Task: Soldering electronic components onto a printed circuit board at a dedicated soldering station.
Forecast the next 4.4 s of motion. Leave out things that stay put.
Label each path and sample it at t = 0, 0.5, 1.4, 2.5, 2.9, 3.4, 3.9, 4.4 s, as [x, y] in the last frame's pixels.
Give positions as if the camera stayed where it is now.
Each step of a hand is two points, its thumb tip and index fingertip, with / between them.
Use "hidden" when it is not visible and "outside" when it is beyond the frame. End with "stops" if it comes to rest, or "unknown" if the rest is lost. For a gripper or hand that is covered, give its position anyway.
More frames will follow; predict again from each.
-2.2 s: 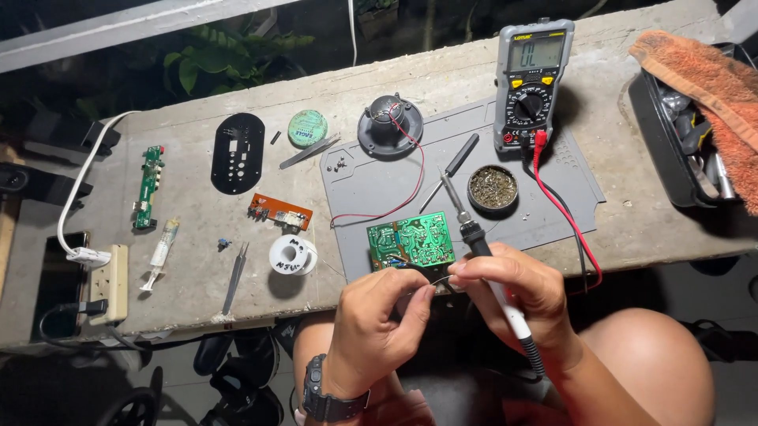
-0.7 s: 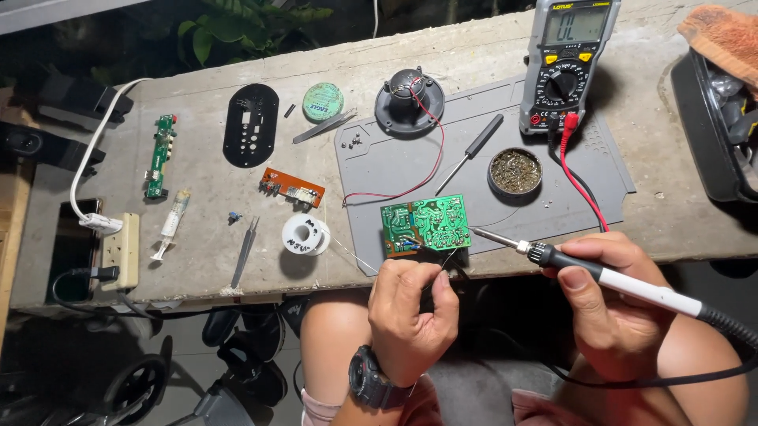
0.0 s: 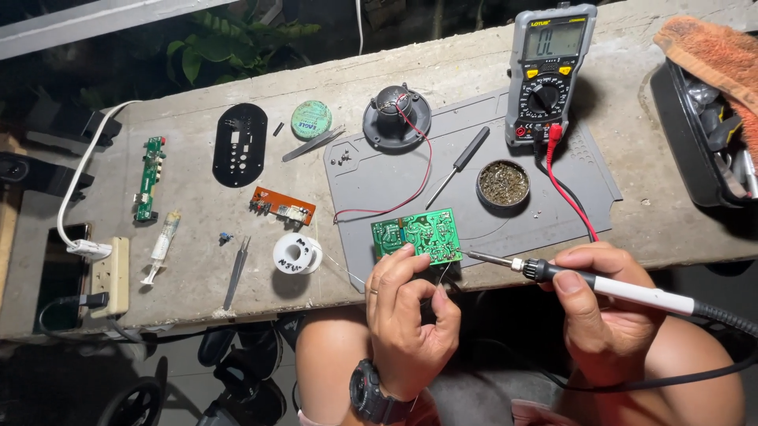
soldering iron: [583, 280] [579, 282] [568, 289] stops
right hand: [565, 274]/[564, 263] [562, 276]/[563, 268] [549, 281]/[551, 273] stops

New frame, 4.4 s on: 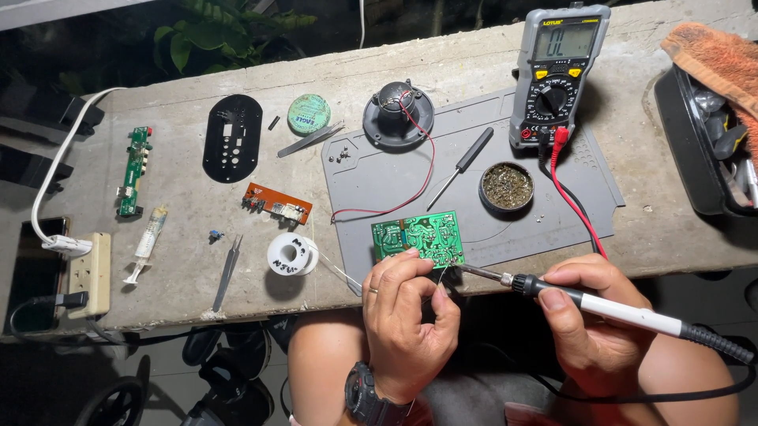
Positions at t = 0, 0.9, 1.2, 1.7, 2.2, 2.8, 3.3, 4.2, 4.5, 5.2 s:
soldering iron: [571, 298] [570, 299] [572, 298] [570, 298] [570, 298] [588, 289] [580, 280] [577, 285] [576, 284] [586, 284]
right hand: [551, 290]/[551, 282] [549, 290]/[552, 281] [553, 291]/[553, 282] [549, 289]/[551, 281] [550, 292]/[551, 284] [572, 279]/[571, 275] [567, 267]/[555, 271] [561, 273]/[553, 274] [558, 272]/[553, 273] [575, 275]/[569, 268]

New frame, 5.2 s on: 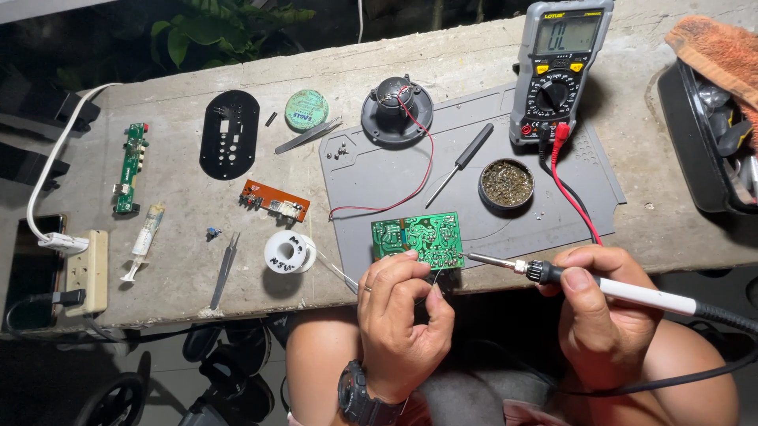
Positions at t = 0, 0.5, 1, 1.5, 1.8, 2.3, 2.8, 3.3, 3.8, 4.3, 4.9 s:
soldering iron: [585, 282] [594, 271] [562, 294] [553, 286] [553, 285] [563, 287] [576, 283] [583, 295] [588, 313] [579, 319] [570, 319]
rectangular green circuit board: [417, 241] [417, 241] [427, 247] [424, 257] [422, 252] [420, 243] stops
solder wire strand: [436, 278] [340, 229] [331, 238] [320, 247] [319, 249] [319, 249] [360, 215] [410, 281] [429, 293] [439, 283] [437, 280]
left hand: [430, 287]/[428, 294] [345, 240]/[322, 211] [411, 276]/[397, 210] [406, 282]/[390, 221] [406, 279]/[389, 219] [406, 274]/[383, 211] [366, 257]/[355, 217] [402, 291]/[408, 282] [415, 300]/[420, 304] [429, 291]/[426, 289] [431, 285]/[429, 285]
right hand: [574, 273]/[568, 265] [589, 272]/[578, 251] [531, 299]/[531, 282] [520, 289]/[527, 272] [520, 288]/[528, 273] [550, 292]/[559, 260] [568, 280]/[561, 260] [571, 290]/[564, 267] [579, 308]/[573, 287] [568, 311]/[562, 299] [557, 310]/[551, 298]

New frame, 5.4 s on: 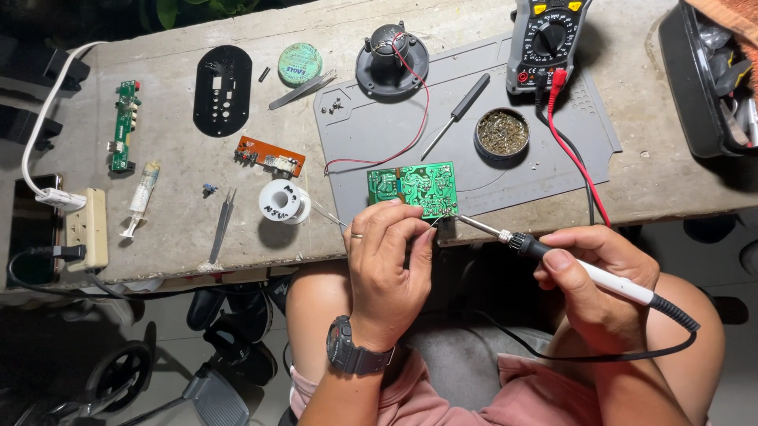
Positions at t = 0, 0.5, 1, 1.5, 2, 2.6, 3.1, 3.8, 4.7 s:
soldering iron: [564, 260] [563, 260] [561, 260] [562, 260] [582, 256] [576, 268] [571, 267] [574, 268] [479, 194]
solder wire strand: [435, 222] [435, 221] [435, 221] [431, 221] [433, 222] [438, 222] [440, 222] [439, 222] [366, 209]
left hand: [428, 227]/[427, 229] [428, 227]/[427, 229] [429, 227]/[428, 229] [425, 226]/[423, 227] [425, 228]/[423, 230] [432, 229]/[428, 232] [434, 228]/[431, 233] [433, 226]/[430, 233] [357, 222]/[352, 219]
right hand: [550, 253]/[547, 243] [551, 253]/[546, 243] [550, 252]/[544, 242] [551, 254]/[545, 242] [580, 251]/[571, 236] [566, 263]/[560, 248] [564, 262]/[557, 249] [564, 264]/[560, 247] [473, 231]/[447, 187]

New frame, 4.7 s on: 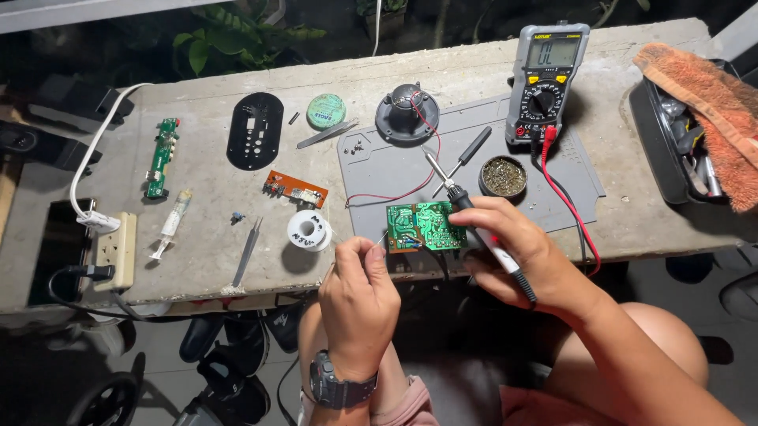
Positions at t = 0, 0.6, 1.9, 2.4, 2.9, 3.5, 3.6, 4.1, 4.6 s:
soldering iron: [480, 228] [476, 246] [554, 247] [542, 265] [534, 265] stops
solder wire strand: [381, 239] [411, 229] [414, 257] stops
left hand: [373, 251]/[368, 248] [404, 230]/[403, 235] [403, 265]/[403, 265] [401, 263]/[400, 265] [405, 263]/[403, 266] stops
right hand: [475, 261]/[453, 222] [448, 261]/[459, 242] [546, 247]/[534, 239] [531, 257]/[522, 254] [519, 255]/[512, 255] stops

